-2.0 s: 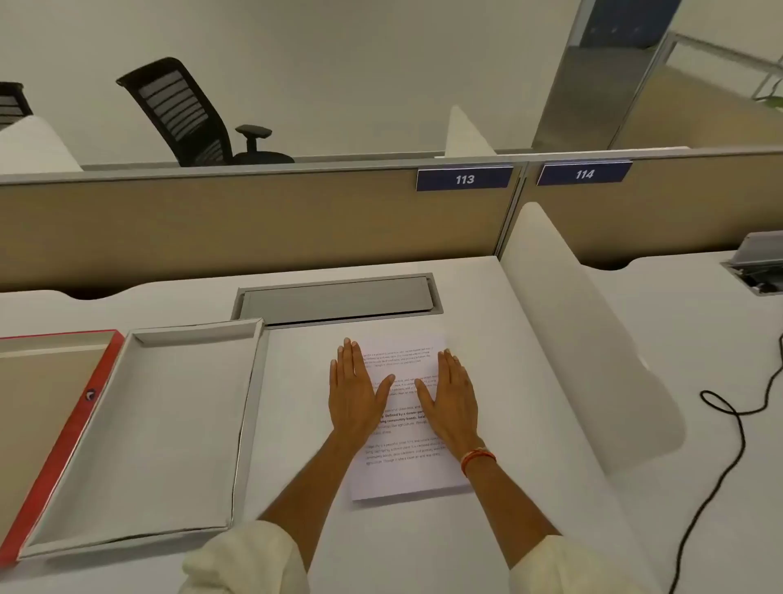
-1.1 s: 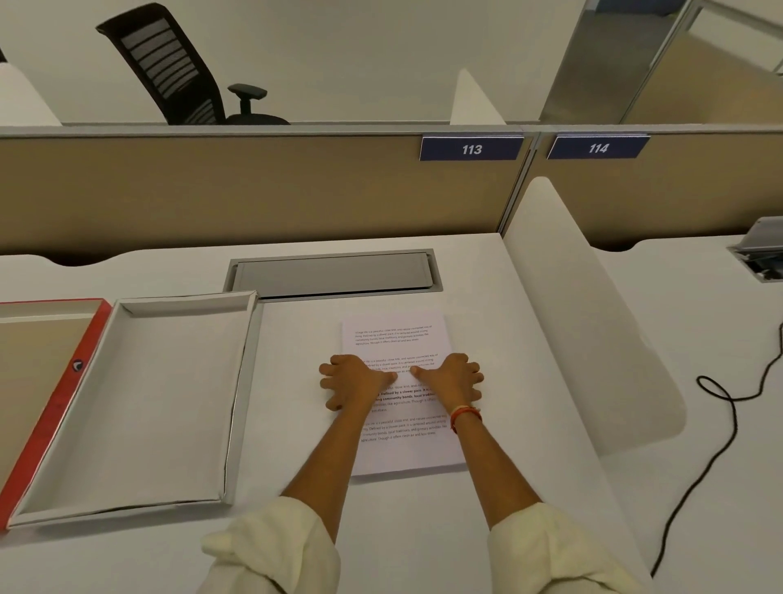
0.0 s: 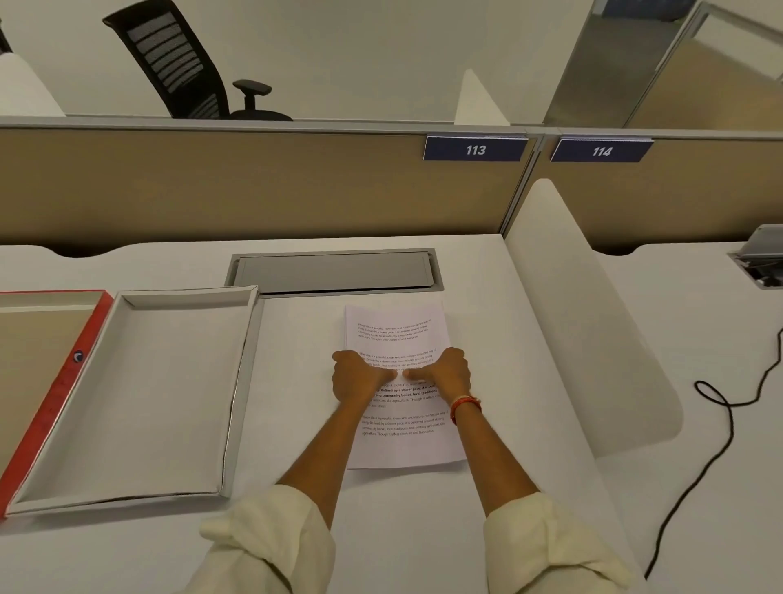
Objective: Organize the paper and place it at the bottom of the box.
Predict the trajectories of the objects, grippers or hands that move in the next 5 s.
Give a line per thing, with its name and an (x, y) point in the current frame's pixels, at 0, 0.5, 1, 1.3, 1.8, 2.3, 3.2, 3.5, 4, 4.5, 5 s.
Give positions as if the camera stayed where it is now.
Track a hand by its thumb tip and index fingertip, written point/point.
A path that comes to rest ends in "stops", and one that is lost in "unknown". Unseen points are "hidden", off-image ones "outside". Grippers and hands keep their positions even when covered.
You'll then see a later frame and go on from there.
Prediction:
stack of printed paper: (401, 380) (404, 343) (411, 331) (416, 338) (414, 338) (413, 337) (376, 340) (343, 348) (262, 352) (194, 357) (120, 376)
left hand: (396, 370)/(355, 358) (385, 331)/(354, 319) (387, 337)/(360, 318) (390, 343)/(366, 325) (396, 343)/(349, 319) (390, 347)/(352, 327) (360, 329)/(323, 315) (327, 336)/(293, 320) (255, 342)/(224, 324) (188, 346)/(164, 330) (126, 363)/(103, 346)
right hand: (397, 373)/(432, 363) (417, 334)/(455, 318) (425, 334)/(472, 324) (426, 342)/(471, 329) (421, 347)/(469, 318) (423, 344)/(468, 326) (392, 327)/(437, 317) (358, 336)/(403, 326) (284, 339)/(332, 327) (215, 344)/(267, 330) (147, 357)/(193, 343)

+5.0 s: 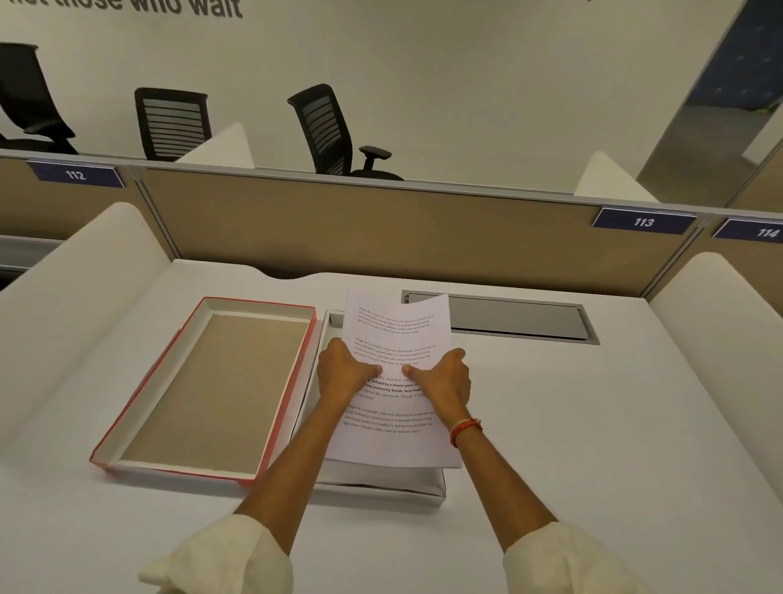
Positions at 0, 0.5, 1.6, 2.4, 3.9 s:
stack of printed paper: (394, 377) (378, 383) (373, 390) stops
left hand: (382, 368)/(359, 352) (360, 383)/(346, 366) (353, 385)/(340, 369) (355, 389)/(336, 372) (355, 392)/(333, 380)
right hand: (405, 366)/(441, 360) (393, 375)/(422, 367) (403, 385)/(416, 377) (404, 391)/(416, 385) (400, 399)/(416, 387)

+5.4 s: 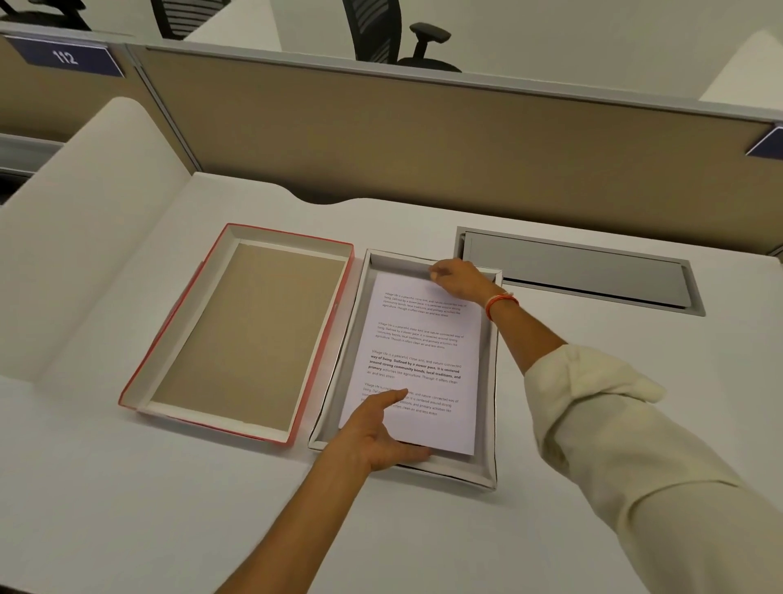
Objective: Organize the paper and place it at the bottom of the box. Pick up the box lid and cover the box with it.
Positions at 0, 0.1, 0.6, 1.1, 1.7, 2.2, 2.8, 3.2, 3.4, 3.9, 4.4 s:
red box lid: (250, 329) (250, 329) (250, 329) (250, 329) (250, 329) (250, 329) (247, 333) (250, 333) (243, 333) (209, 318) (259, 306)
left hand: (420, 399)/(415, 400) (419, 398)/(414, 400) (420, 395)/(414, 395) (421, 396)/(411, 395) (418, 400)/(418, 396) (345, 354)/(347, 358) (183, 363)/(161, 336) (141, 387)/(137, 378) (129, 380)/(130, 373) (68, 367)/(74, 344) (179, 361)/(151, 347)
right hand: (435, 274)/(432, 278) (435, 274)/(435, 284) (434, 273)/(428, 282) (433, 275)/(427, 281) (430, 271)/(425, 275) (367, 293)/(362, 277) (296, 359)/(318, 322) (302, 386)/(305, 358) (302, 384)/(302, 356) (216, 323)/(229, 325) (202, 274)/(212, 273)

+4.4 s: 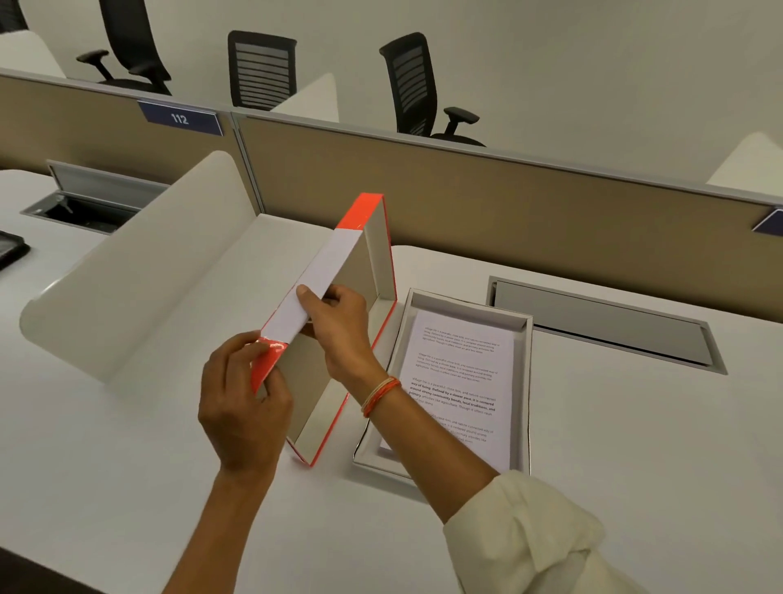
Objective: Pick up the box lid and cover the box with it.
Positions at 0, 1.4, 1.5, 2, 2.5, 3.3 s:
red box lid: (336, 321) (459, 374) (461, 378) (460, 383) (457, 387) (458, 390)
left hand: (278, 356)/(257, 342) (389, 363)/(381, 344) (396, 366)/(387, 346) (393, 374)/(383, 348) (391, 378)/(381, 353) (429, 360)/(411, 326)
right hand: (300, 288)/(304, 289) (549, 381)/(529, 402) (548, 389)/(530, 410) (540, 401)/(528, 418) (535, 405)/(525, 416) (491, 376)/(518, 351)

